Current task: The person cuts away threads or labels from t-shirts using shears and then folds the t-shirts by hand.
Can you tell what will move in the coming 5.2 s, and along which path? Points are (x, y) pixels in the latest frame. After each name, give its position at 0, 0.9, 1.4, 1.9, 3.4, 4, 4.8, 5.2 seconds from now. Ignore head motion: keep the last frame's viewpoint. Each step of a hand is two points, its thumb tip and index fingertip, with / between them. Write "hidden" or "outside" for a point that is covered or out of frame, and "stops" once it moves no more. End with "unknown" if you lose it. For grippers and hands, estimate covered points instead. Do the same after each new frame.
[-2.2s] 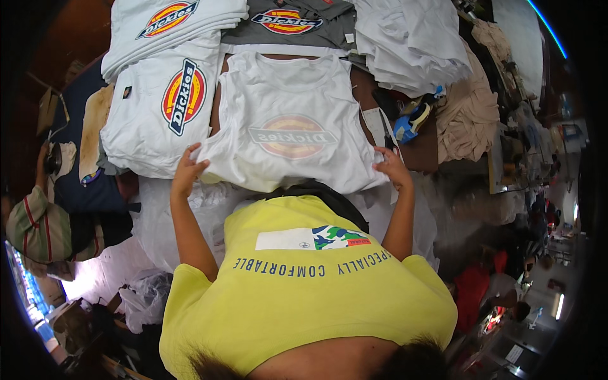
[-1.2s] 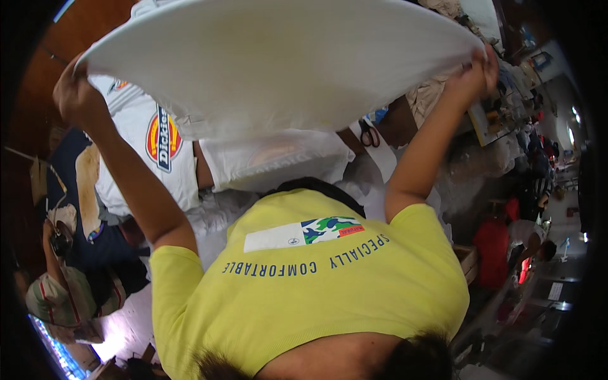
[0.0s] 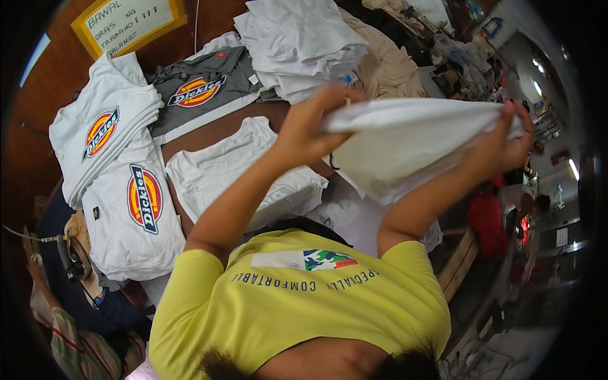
white tank top: (413, 142) (462, 130) (299, 52) (303, 46) stops
white tank top: (242, 171) (242, 171) (241, 185) (242, 187) (216, 173) (215, 169) stops
left hand: (360, 130)/(363, 96) (367, 172)/(390, 145) (190, 222)/(181, 217) (227, 211)/(217, 212) (172, 213)/(161, 204) (139, 196)/(135, 201) (232, 215)/(230, 212) (230, 215)/(229, 210)
right hand: (508, 99)/(514, 102) (398, 42)/(411, 37) (288, 30)/(294, 27) (294, 193)/(290, 182) (266, 153)/(266, 135) (262, 143)/(263, 125) (333, 161)/(333, 150) (338, 157)/(336, 144)

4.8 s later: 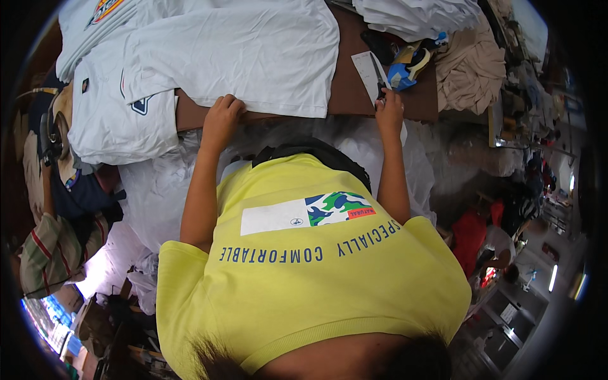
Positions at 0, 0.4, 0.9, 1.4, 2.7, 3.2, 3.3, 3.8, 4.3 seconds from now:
white tank top: (249, 52) (246, 53) (228, 33) (229, 31) (221, 28) stops
shears with black and red handles: (384, 84) (384, 84) (352, 89) (325, 90) (277, 80) (282, 79) stops
left hand: (241, 112)/(240, 108) (238, 110)/(240, 105) (187, 68)/(175, 69) (224, 69)/(214, 70) (251, 77)/(244, 68) (250, 74)/(245, 68) (252, 75)/(246, 68) (248, 73)/(241, 64) (244, 70)/(236, 60)
right hand: (378, 102)/(384, 90) (384, 100)/(388, 86) (352, 100)/(349, 78) (332, 106)/(325, 82) (285, 105)/(290, 80) (295, 102)/(296, 80) (292, 100)/(292, 76) (294, 97)/(292, 76) (294, 94)/(290, 75)

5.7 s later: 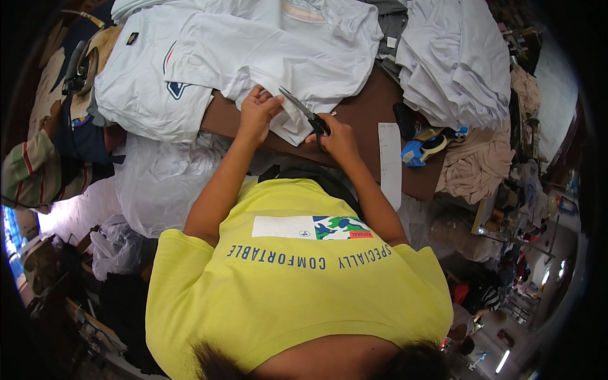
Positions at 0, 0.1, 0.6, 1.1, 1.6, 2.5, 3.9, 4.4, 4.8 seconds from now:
shears with black and red handles: (310, 115) (309, 116) (308, 114) (302, 108) (303, 107) (301, 108) (295, 110) (295, 109) (300, 114)
left hand: (282, 99)/(274, 82) (279, 96)/(269, 79) (279, 96)/(267, 78) (278, 99)/(261, 75) (285, 103)/(257, 78) (278, 101)/(251, 77) (272, 107)/(243, 84) (276, 109)/(245, 87) (279, 112)/(251, 87)

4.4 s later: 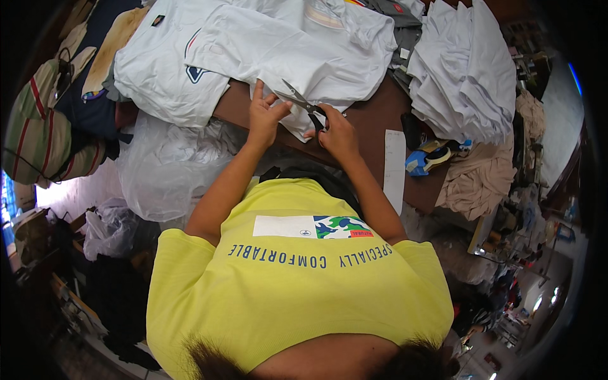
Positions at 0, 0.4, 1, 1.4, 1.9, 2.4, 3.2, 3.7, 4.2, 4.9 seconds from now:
white tank top: (298, 53) (297, 53) (294, 53) (296, 52) (317, 80) (316, 89) (315, 77) (308, 77) (314, 78) (319, 76)
shears with black and red handles: (308, 106) (311, 112) (342, 111) (317, 122) (413, 186) (413, 197) (406, 163) (410, 172) (405, 176) (391, 144)
left hand: (289, 104)/(262, 80) (292, 107)/(268, 81) (292, 95)/(289, 83) (265, 91)/(259, 63) (219, 104)/(224, 89) (202, 101)/(207, 94) (288, 139)/(298, 120) (274, 137)/(281, 115) (222, 116)/(216, 96) (219, 92)/(220, 80)
right hand: (311, 131)/(322, 109) (310, 134)/(321, 117) (318, 124)/(340, 110) (317, 131)/(325, 115) (405, 179)/(418, 181) (405, 187)/(420, 189) (394, 169)/(408, 166) (394, 183)/(413, 178) (391, 184)/(410, 178) (382, 149)/(394, 138)

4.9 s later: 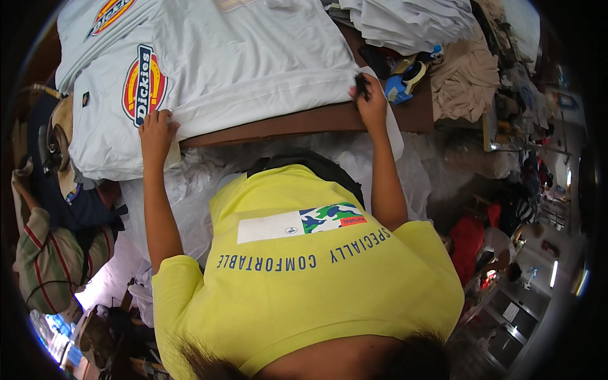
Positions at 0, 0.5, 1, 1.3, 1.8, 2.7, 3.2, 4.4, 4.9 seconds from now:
white tank top: (255, 57) (241, 57) (242, 59) (243, 55) (249, 60) (262, 32) (279, 69) (251, 139) (270, 75)
shears with black and red handles: (360, 84) (290, 70) (348, 68) (324, 67) (380, 96) hidden hidden hidden (386, 114)
left hand: (174, 125)/(168, 115) (158, 139)/(154, 124) (150, 129)/(152, 119) (175, 137)/(177, 131) (222, 130)/(221, 122) (269, 88)/(267, 82) (236, 84)/(231, 76) (58, 180)/(59, 151) (162, 24)/(163, 14)
right hand: (354, 92)/(360, 76) (303, 80)/(303, 64) (355, 80)/(358, 63) (338, 80)/(339, 62) (388, 109)/(390, 97) (263, 9)/outside (334, 67)/(328, 45) (395, 74)/(388, 43) outside

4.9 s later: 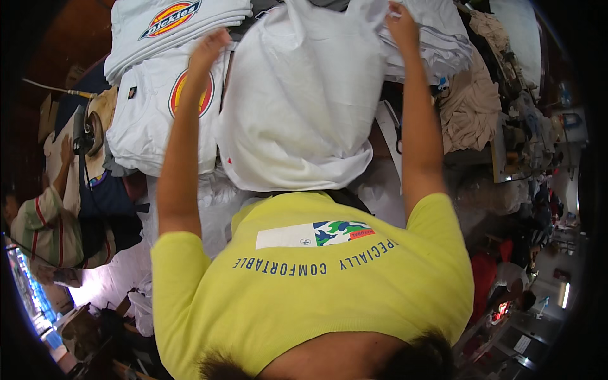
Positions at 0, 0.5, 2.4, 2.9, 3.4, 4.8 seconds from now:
white tank top: (302, 100) (291, 94) (301, 71) (281, 72) (94, 9) (287, 106)
left hand: (220, 40)/(219, 33) (297, 153)/(298, 128) (34, 94)/(37, 81) unknown
right hand: (375, 15)/(379, 1) (278, 183)/(265, 137) unknown

